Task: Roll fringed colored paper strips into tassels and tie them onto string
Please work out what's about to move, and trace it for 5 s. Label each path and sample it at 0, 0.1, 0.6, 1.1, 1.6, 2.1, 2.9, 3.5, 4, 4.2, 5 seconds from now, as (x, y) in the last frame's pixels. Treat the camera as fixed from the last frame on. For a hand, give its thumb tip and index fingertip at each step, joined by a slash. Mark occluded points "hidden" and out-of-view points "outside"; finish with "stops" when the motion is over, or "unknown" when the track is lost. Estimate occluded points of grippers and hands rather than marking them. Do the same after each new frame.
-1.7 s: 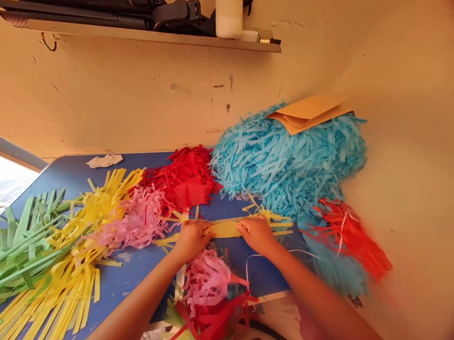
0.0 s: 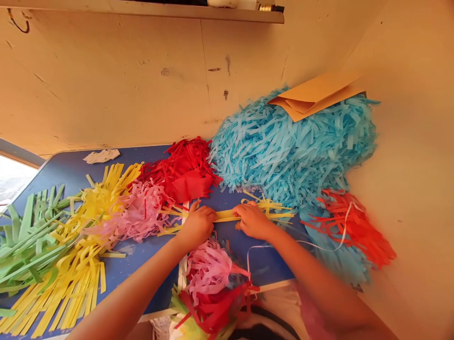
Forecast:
left hand: (211, 221)/(217, 221) (210, 220)/(215, 220) (213, 217)/(213, 220) (213, 213)/(207, 221) (215, 216)/(219, 218) (217, 214)/(217, 216) (210, 212)/(209, 216) (214, 215)/(217, 217) (214, 215)/(215, 217) (210, 217)/(211, 218) (217, 219)/(226, 218)
right hand: (240, 221)/(233, 217) (241, 219)/(234, 217) (238, 213)/(239, 217) (237, 210)/(240, 214) (230, 217)/(231, 216) (228, 214)/(230, 213) (237, 208)/(242, 211) (228, 211)/(230, 215) (232, 211)/(232, 214) (238, 211)/(239, 212) (230, 214)/(230, 215)

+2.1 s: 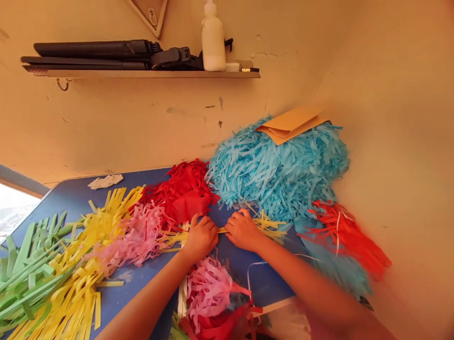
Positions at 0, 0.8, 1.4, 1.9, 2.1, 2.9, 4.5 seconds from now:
right hand: (228, 231)/(230, 231) (236, 225)/(241, 227) (227, 228)/(230, 232) (232, 228)/(232, 231) (238, 228)/(238, 229) (230, 231)/(229, 232) (248, 208)/(245, 208)

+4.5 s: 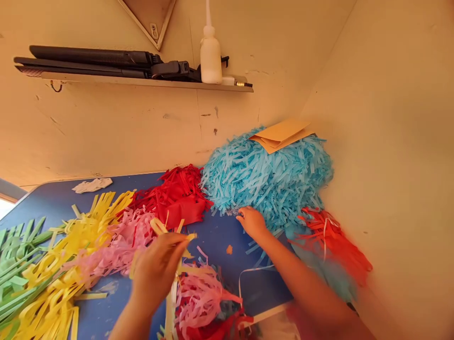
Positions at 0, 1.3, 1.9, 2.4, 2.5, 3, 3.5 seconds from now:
yellow fringed paper strip: hidden (193, 272) (199, 269) (201, 261) (206, 259) (221, 277) (207, 303)
white string: (262, 268) (262, 268) (262, 268) (262, 268) (262, 268) (283, 261) (243, 250)
right hand: (241, 215)/(239, 215) (233, 259)/(230, 254) (235, 257)/(235, 253) (249, 250)/(248, 247) (288, 228)/(286, 231) (298, 231)/(295, 238) (263, 212)/(261, 218)

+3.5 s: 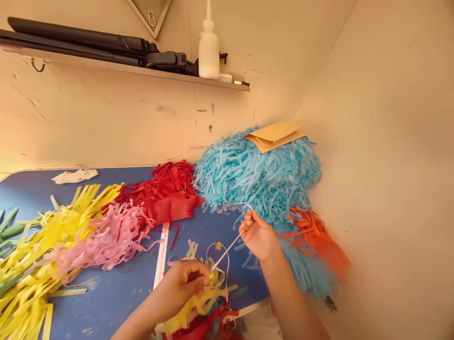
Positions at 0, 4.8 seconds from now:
yellow fringed paper strip: (192, 297) (177, 300)
white string: (231, 246) (271, 255)
left hand: (212, 276)/(209, 286) outside

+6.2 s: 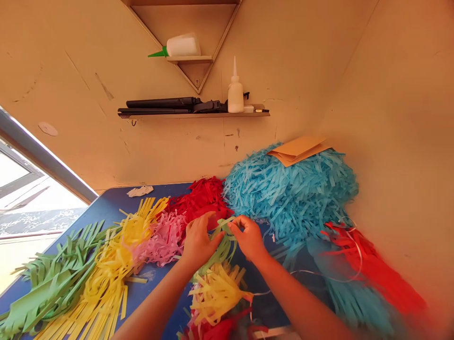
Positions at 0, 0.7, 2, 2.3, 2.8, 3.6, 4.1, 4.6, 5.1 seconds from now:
green fringed paper strip: (223, 236) (196, 221) (240, 243) (233, 241) (236, 242) (236, 243) (239, 241) (234, 237) (236, 242)
left hand: (213, 229)/(213, 215) (178, 223)/(186, 223) (226, 255)/(230, 253) (209, 252)/(204, 236) (227, 242)/(225, 248) (227, 237)/(221, 245) (231, 243)/(232, 244) (224, 243)/(229, 244) (223, 248)/(228, 248)
right hand: (230, 224)/(233, 230) (180, 248)/(177, 228) (249, 252)/(247, 239) (248, 253)/(244, 254) (247, 239)/(247, 244) (243, 236)/(245, 239) (248, 236)/(244, 231) (247, 243)/(240, 238) (252, 245)/(247, 246)

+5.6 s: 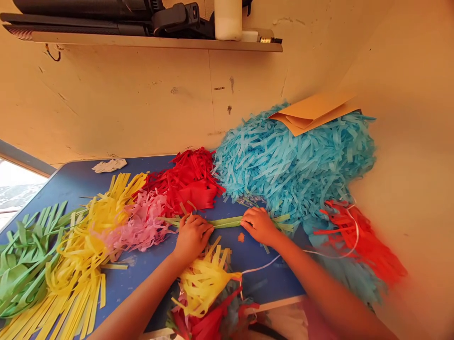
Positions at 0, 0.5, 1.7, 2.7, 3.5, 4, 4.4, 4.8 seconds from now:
left hand: (212, 227)/(214, 229) (212, 223)/(209, 228) (215, 226)/(218, 228) (213, 224)/(220, 225) (215, 228)/(221, 227) (215, 224)/(214, 228) (220, 228)/(227, 227) (224, 227)/(227, 227)
right hand: (241, 221)/(242, 226) (241, 217)/(245, 222) (235, 223)/(235, 225) (236, 221)/(237, 224) (235, 221)/(235, 225) (241, 220)/(243, 223) (242, 219)/(243, 221) (228, 223)/(230, 228)

